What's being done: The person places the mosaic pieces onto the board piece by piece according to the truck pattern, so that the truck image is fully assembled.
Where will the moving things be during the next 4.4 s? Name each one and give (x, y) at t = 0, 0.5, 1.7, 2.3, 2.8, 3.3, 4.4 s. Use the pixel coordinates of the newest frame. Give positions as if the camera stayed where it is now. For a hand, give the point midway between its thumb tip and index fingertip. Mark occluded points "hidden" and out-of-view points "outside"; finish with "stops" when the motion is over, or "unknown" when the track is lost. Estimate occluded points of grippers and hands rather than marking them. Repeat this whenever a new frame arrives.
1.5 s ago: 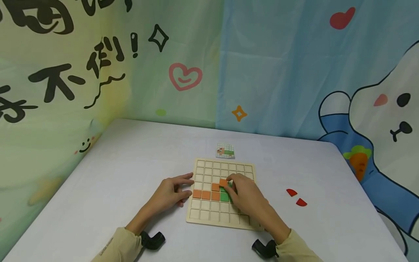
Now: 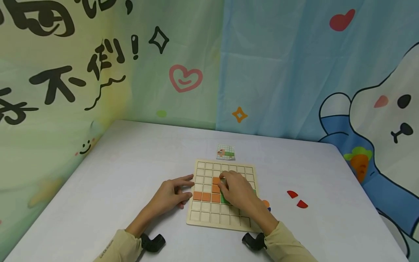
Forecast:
red quarter-circle tile: (292, 194) (292, 194) (293, 194) (293, 193) (292, 193) (292, 193) (268, 187)
right hand: (223, 180) (236, 181) (296, 195) (297, 196) (298, 194) (298, 195) (274, 189)

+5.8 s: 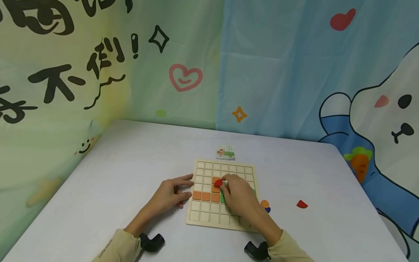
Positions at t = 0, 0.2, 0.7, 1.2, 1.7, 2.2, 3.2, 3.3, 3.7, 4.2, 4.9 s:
red quarter-circle tile: (218, 183) (215, 182) (209, 180) stops
right hand: (225, 182) (222, 181) (217, 179) (216, 178) (221, 177) (250, 182) (297, 198) (300, 200) (300, 202) (294, 204) (295, 209)

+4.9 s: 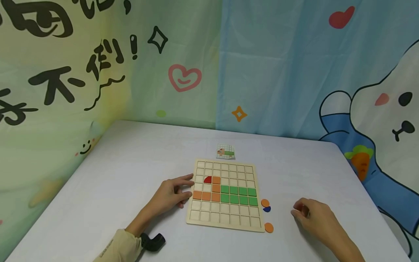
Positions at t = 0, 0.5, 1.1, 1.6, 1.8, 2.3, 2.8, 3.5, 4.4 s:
red quarter-circle tile: (300, 206) (302, 207) (302, 208) (301, 208) (301, 207) (295, 202) (279, 199) (256, 197) (236, 194)
right hand: (295, 208) (305, 213) (307, 212) (307, 213) (307, 211) (300, 203) (284, 200) (262, 196) (241, 193)

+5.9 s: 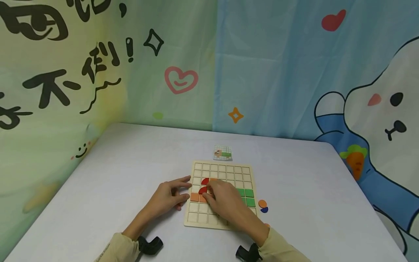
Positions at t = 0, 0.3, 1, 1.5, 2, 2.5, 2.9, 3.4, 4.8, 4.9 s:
right hand: (211, 192) (206, 187) (204, 188) (203, 188) (210, 186) (240, 192) (258, 198) (267, 206) (267, 213) (268, 213)

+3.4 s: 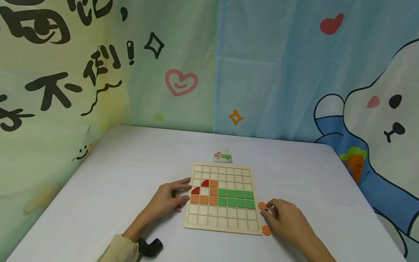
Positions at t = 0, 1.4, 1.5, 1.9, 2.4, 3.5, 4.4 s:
blue semicircle tile: hidden (263, 213) (263, 213) (269, 214) stops
right hand: (267, 208) (267, 215) (268, 215) (273, 217) stops

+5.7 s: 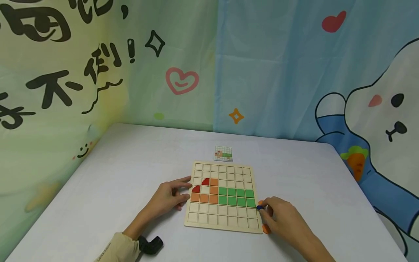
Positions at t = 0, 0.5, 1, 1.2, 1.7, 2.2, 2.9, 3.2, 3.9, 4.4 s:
blue semicircle tile: (260, 207) (249, 204) (239, 202) (234, 200) (223, 195) (210, 192) (204, 191) stops
right hand: (263, 209) (254, 205) (243, 202) (239, 200) (228, 196) (215, 193) (211, 190) (211, 191) (219, 193) (243, 197)

